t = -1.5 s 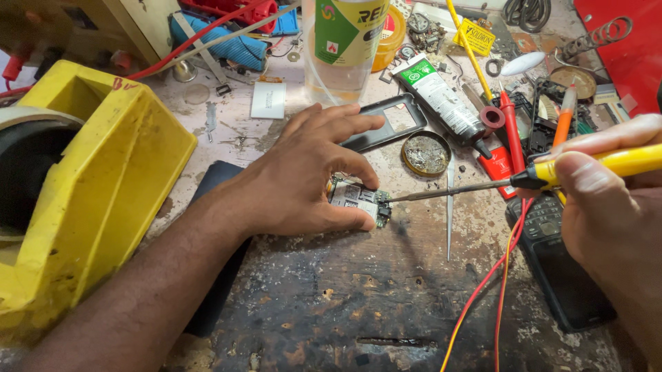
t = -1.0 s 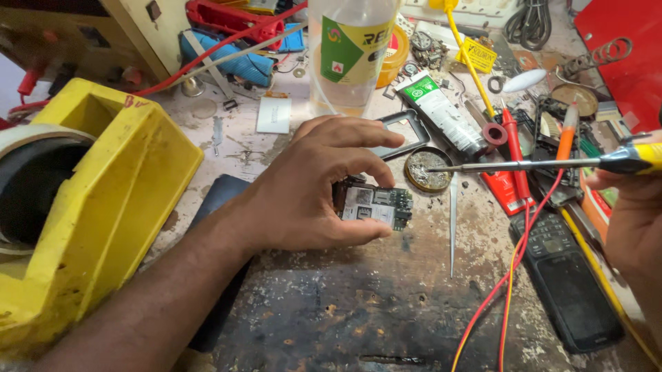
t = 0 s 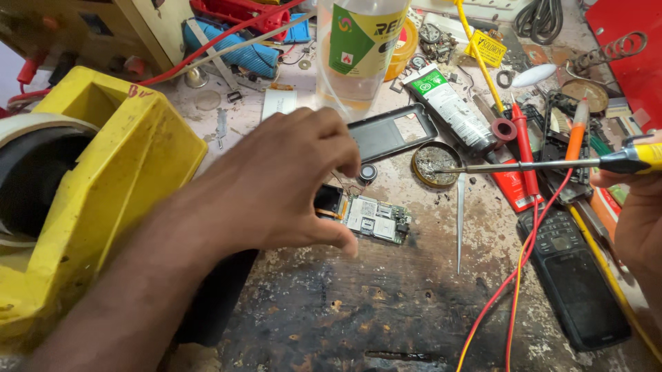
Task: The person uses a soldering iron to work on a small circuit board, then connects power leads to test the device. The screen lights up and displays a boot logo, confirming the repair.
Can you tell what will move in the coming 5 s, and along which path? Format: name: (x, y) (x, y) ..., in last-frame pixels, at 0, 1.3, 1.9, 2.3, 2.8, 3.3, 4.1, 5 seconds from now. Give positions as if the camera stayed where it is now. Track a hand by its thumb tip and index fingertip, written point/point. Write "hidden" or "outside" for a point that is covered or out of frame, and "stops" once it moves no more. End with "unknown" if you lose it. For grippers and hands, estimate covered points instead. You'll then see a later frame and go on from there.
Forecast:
yellow-handled soldering iron: (623, 161) (620, 157) (605, 160) (587, 169) (590, 169) (593, 168) (609, 176) (592, 196)
phone circuit board with screen: (360, 214) (379, 208) (364, 177) (366, 176) (365, 176) (359, 175) (350, 207) (367, 228)
left hand: (346, 257)/(343, 178) (350, 222)/(363, 161) (347, 181)/(384, 116) (349, 182)/(395, 110) (353, 184)/(394, 108) (345, 181)/(372, 118) (327, 179)/(340, 136) (377, 263)/(384, 212)
right hand: outside/(634, 176) (640, 171)/(617, 180) (656, 161)/(630, 172) (636, 154)/(609, 174) (640, 151)/(613, 174) (644, 152)/(611, 184) (651, 192)/(625, 191) (629, 192)/(610, 194)

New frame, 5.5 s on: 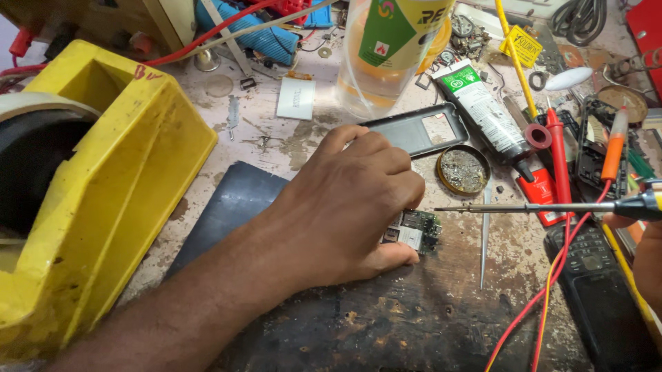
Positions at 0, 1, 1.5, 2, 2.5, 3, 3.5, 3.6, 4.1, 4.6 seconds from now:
yellow-handled soldering iron: (633, 207) (645, 162) (620, 176) (613, 180) (612, 181) (608, 180) (619, 165) (618, 166) (619, 164) (624, 179)
phone circuit board with screen: (405, 230) (398, 213) (402, 214) (403, 214) stops
left hand: (407, 267)/(397, 210) (411, 244)/(402, 194) (413, 245)/(404, 195) (414, 247)/(405, 195) (417, 248)/(405, 198) stops
right hand: (652, 216)/(632, 219) outside outside outside/(657, 191) outside/(646, 194) outside/(644, 197) outside/(656, 179) outside/(657, 176) outside/(661, 176) outside

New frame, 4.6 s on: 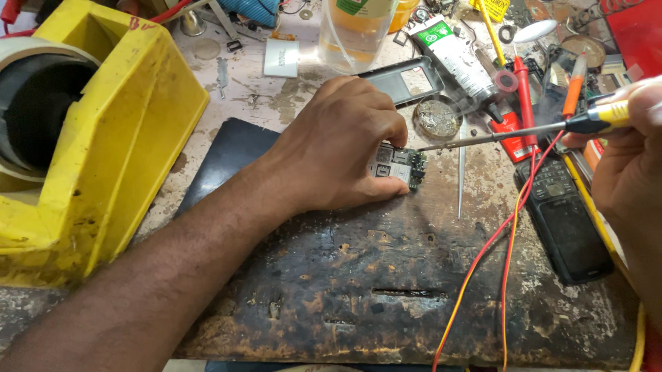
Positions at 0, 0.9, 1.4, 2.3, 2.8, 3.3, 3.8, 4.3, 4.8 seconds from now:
right hand: (647, 113)/(621, 131) (640, 116)/(610, 135) (645, 113)/(606, 138) (642, 112)/(614, 136) (651, 119)/(620, 137) (653, 120)/(622, 135) (652, 121)/(623, 139) (647, 121)/(620, 139) (653, 118)/(625, 138)

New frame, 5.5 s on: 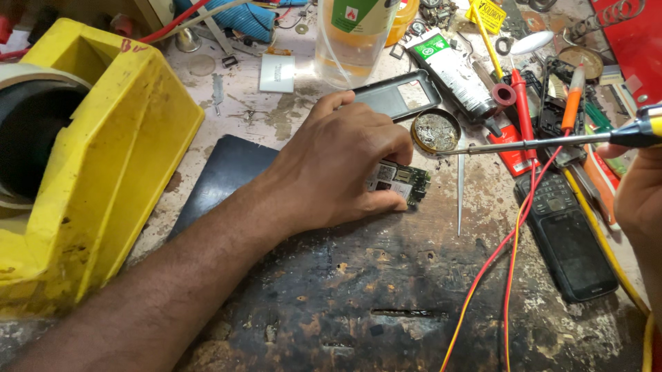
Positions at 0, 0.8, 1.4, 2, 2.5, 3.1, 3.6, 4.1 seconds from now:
yellow-handled soldering iron: (632, 135) (587, 128) (605, 145) (595, 150) (598, 154) (591, 157) (622, 143) (620, 135)
phone circuit board with screen: (392, 180) (391, 179) (392, 179) (393, 179) (393, 179) (393, 179) (386, 176) (378, 179)
left hand: (403, 213)/(398, 163) (402, 209)/(397, 161) (403, 209)/(401, 160) (404, 210)/(401, 160) (403, 209)/(401, 160) (402, 210)/(400, 160) (405, 215)/(392, 153) (397, 195)/(388, 132)
right hand: outside/(639, 142) (649, 117)/(609, 139) outside/(624, 152) (654, 138)/(625, 154) (659, 144)/(632, 157) (646, 150)/(623, 158) outside/(626, 155) outside/(642, 144)

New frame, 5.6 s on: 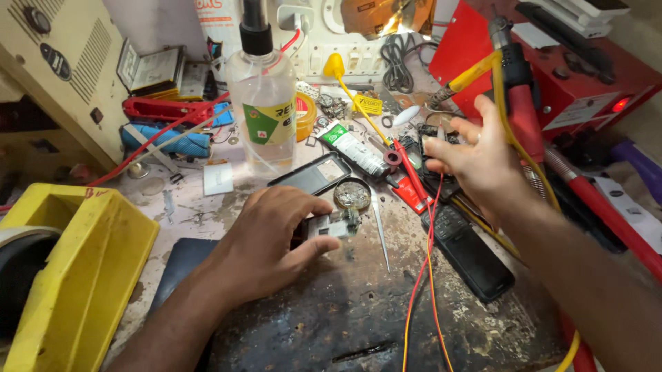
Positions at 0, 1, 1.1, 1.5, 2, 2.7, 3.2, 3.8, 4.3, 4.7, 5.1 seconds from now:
phone circuit board with screen: (325, 225) (304, 213) (307, 218) (319, 203) (337, 210) (316, 202) (324, 205) (325, 204) (329, 207) stops
red phone battery: (410, 194) (415, 173) (416, 165) (352, 166) (347, 183) (372, 146) (368, 140) stops
red phone battery: hidden hidden hidden (486, 197) (486, 197) (486, 197) hidden hidden (395, 166) (372, 158) (357, 179)
left hand: (335, 245)/(326, 211) (320, 184)/(319, 185) (325, 188)/(322, 189) (314, 180)/(315, 190) (327, 193)/(332, 172) (316, 195)/(307, 159) (321, 195)/(309, 161) (313, 187)/(314, 168) (315, 186)/(323, 170) (318, 190)/(324, 168) (322, 199)/(326, 169)
right hand: (426, 142)/(446, 103) (424, 171)/(438, 174) (430, 156)/(435, 155) (364, 175)/(354, 153) (359, 186)/(350, 182) (379, 164)/(378, 153) (493, 201)/(492, 208) (492, 188)/(492, 173) (401, 164)/(382, 150) (380, 162)/(370, 148) (369, 194)/(363, 177)

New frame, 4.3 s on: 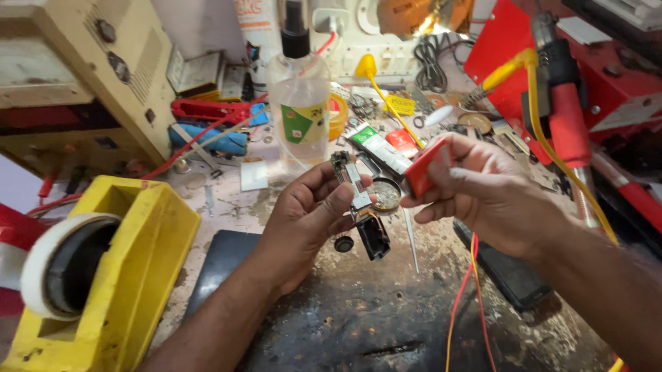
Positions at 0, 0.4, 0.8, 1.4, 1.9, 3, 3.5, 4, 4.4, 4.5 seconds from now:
phone circuit board with screen: (360, 207) (361, 204) (363, 207) (365, 223) (365, 227) (360, 216) (383, 201) (362, 185) stops
red phone battery: (428, 168) (405, 159) (388, 181) (369, 215) (371, 221) hidden hidden hidden hidden hidden
left hand: (347, 187)/(355, 171) (350, 190)/(356, 169) (354, 199)/(358, 170) (357, 212)/(367, 174) (362, 231)/(372, 183) (373, 240)/(364, 171) (368, 237)/(375, 163) (379, 208)/(360, 198) (367, 203)/(361, 182) (366, 203)/(360, 178)
right hand: (435, 166)/(415, 152) (412, 163)/(403, 149) (401, 196)/(394, 178) (381, 242)/(370, 198) (384, 248)/(377, 206) (390, 242)/(382, 201) (382, 212)/(374, 190) (387, 194)/(376, 184) (380, 199)/(374, 195) (379, 199)/(373, 197)

